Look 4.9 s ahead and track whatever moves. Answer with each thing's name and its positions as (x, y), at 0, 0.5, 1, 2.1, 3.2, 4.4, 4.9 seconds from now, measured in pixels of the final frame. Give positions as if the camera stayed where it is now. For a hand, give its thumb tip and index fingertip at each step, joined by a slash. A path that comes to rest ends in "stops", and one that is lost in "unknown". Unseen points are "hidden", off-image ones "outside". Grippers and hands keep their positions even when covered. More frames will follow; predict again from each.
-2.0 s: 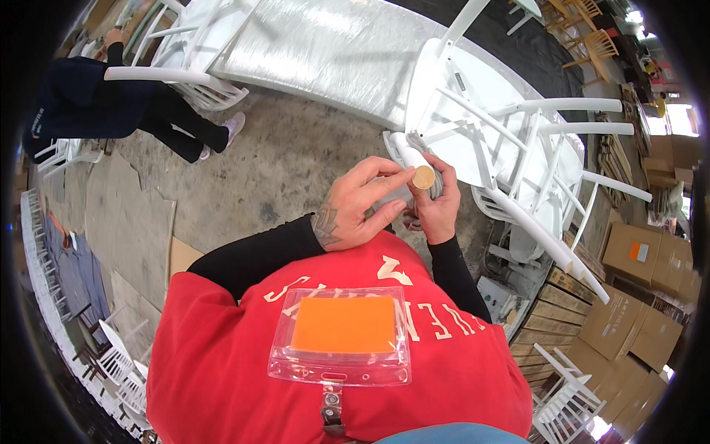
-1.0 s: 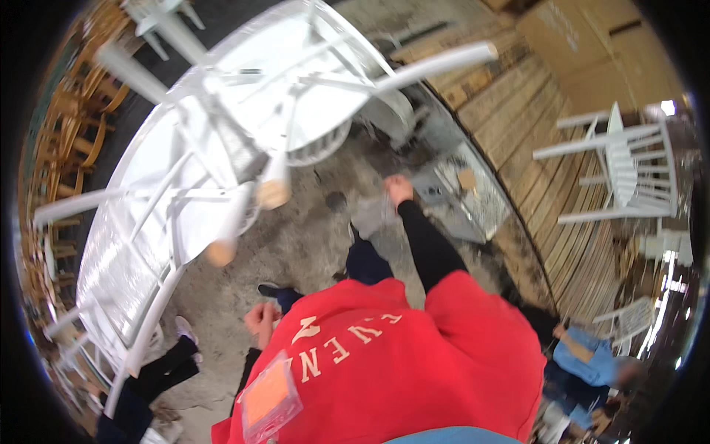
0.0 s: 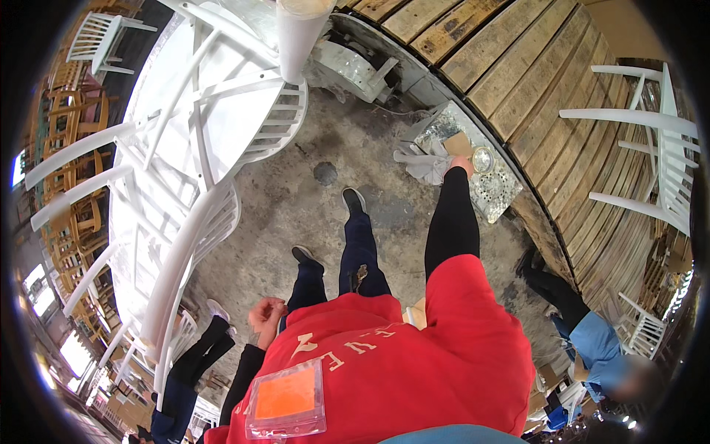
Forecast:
grey cloth rag: (424, 162) (330, 255) (246, 349) (179, 367) stops
brown sandpaper piece: (457, 147) (276, 255) (210, 370) (161, 408) (161, 411) (161, 412) (170, 421)
left hand: (279, 302)/(282, 303) (274, 287)/(264, 268) (217, 345)/(218, 334) (166, 386)/(157, 382) (173, 385)/(157, 384) (172, 385)/(158, 384) (177, 399)/(168, 397)
right hand: (458, 154)/(460, 156) (317, 231)/(318, 229) (224, 346)/(217, 342) (171, 366)/(161, 362) stops

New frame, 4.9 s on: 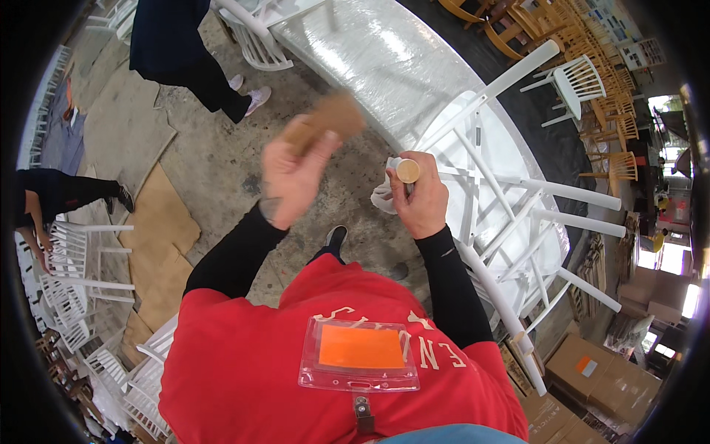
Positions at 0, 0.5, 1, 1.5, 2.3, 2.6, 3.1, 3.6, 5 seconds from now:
grey cloth rag: (385, 193) (385, 192) hidden hidden (383, 202) (385, 180) (382, 197) (421, 255) (403, 282)
brown sandpaper piece: (328, 122) (389, 250) (403, 215) (393, 193) (402, 169) (411, 241) (397, 285) (399, 221) (431, 255)
left hand: (335, 148)/(345, 122) (362, 242)/(391, 234) (374, 215)/(405, 186) (370, 207)/(394, 180) (376, 178)/(394, 155) (388, 234)/(402, 219) (370, 274)/(378, 268) (393, 236)/(401, 217) (411, 135)/(427, 167)
right hand: (393, 176)/(405, 157) (393, 172)/(407, 156) (392, 175)/(405, 158) (394, 173)/(406, 158) (394, 175)/(408, 160) (392, 170)/(406, 156) (393, 174)/(407, 156) (430, 229)/(427, 209) (439, 261)/(430, 244)

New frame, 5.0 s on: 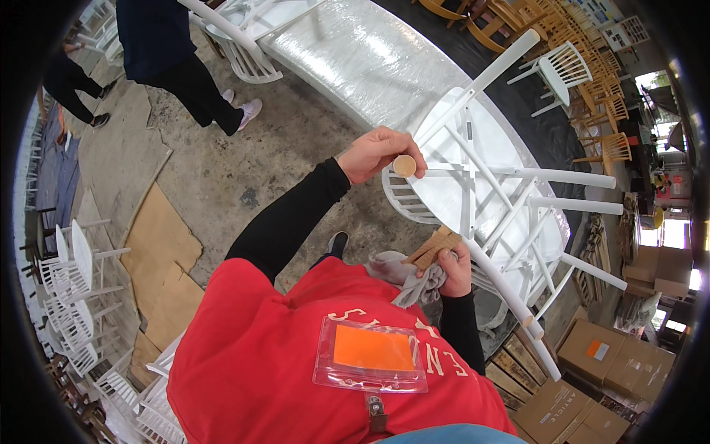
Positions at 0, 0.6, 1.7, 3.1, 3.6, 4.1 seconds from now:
grey cloth rag: (408, 277) (378, 259) (389, 265) (389, 207) (386, 194) (386, 198)
brown sandpaper piece: (434, 249) (377, 229) (386, 236) (393, 175) (382, 172) (386, 157)
left hand: (404, 133)/(422, 163) (375, 163)/(385, 150) (397, 179)/(395, 175) (385, 178)/(399, 154) (384, 171)/(396, 154) (394, 164)/(403, 145)
right hand: (442, 254)/(432, 238) (387, 232)/(386, 234) (396, 239)/(394, 240) (389, 178)/(403, 159) stops

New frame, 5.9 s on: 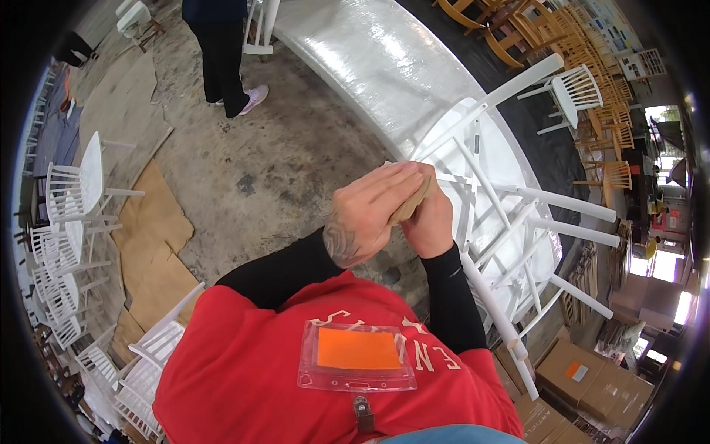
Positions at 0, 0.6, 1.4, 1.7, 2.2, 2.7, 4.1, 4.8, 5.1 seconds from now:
grey cloth rag: hidden (386, 203) (391, 196) (391, 197) (383, 289) (417, 345) (449, 355) (477, 306) (403, 251)
brown sandpaper piece: (410, 200) (355, 228) (339, 219) (335, 217) (402, 259) (475, 356) (460, 426) hidden hidden
left hand: (396, 199)/(421, 175) (354, 230)/(368, 213) (344, 218)/(359, 202) (341, 217)/(354, 201) (406, 255)/(405, 249) (440, 285)/(435, 289) (462, 355)/(452, 359) (417, 147)/(412, 132) (436, 164)/(431, 167)
right hand: (401, 193)/(410, 168) (393, 188)/(410, 164) (403, 189)/(407, 171) (406, 184)/(406, 166) (393, 277)/(394, 266) (451, 339)/(445, 333) (442, 354)/(462, 338) (491, 298)/(509, 305) (451, 251)/(438, 243)

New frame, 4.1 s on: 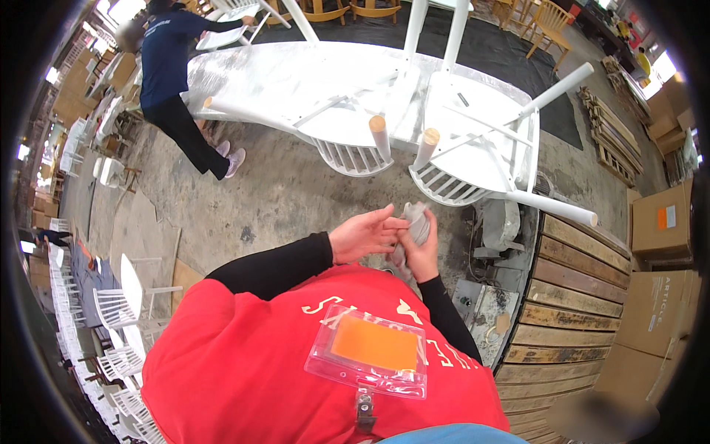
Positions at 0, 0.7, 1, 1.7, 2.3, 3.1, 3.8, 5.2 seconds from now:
grey cloth rag: (413, 231) (377, 153) (327, 178) (403, 90) (421, 82) (414, 106) (305, 91) (363, 81)
left hand: (387, 204)/(409, 230) (230, 96)/(233, 95) (246, 94)/(250, 99) (234, 112)/(236, 110) (223, 113)/(225, 113) (222, 113)/(223, 113) (225, 112)/(228, 112) (230, 108)/(232, 103)
right hand: (395, 231)/(415, 206) (378, 135)/(414, 130) (361, 149)/(357, 156) (409, 84)/(421, 76) (421, 72)/(422, 86) (409, 107)/(422, 104) (310, 90)/(312, 85) (362, 68)/(358, 70)

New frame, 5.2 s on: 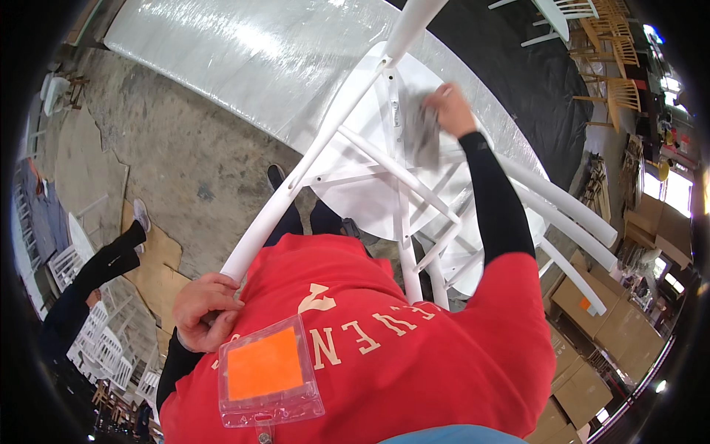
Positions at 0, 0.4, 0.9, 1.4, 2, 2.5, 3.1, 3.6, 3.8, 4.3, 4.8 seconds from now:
grey cloth rag: (422, 129) (411, 130) (409, 127) (399, 116) (396, 106) (346, 136) (364, 180) (332, 249) (339, 286) (372, 344) (418, 359)
left hand: (234, 311)/(237, 307) (229, 311)/(232, 308) (216, 299)/(215, 293) (188, 251)/(188, 248) (218, 303)/(216, 305) (237, 309)/(228, 312) (244, 296)/(236, 299) (218, 274)/(221, 277) (220, 348)/(224, 350) (379, 345)/(377, 338) (407, 339)/(410, 324)
right hand: (430, 106)/(423, 104) (422, 148)/(415, 136) (411, 142)/(412, 139) (395, 130)/(394, 121) (393, 119)/(403, 115) (357, 142)/(356, 134) (346, 198)/(352, 189) (344, 254)/(350, 247) (354, 283)/(353, 279) (374, 353)/(383, 337) (424, 360)/(430, 359)

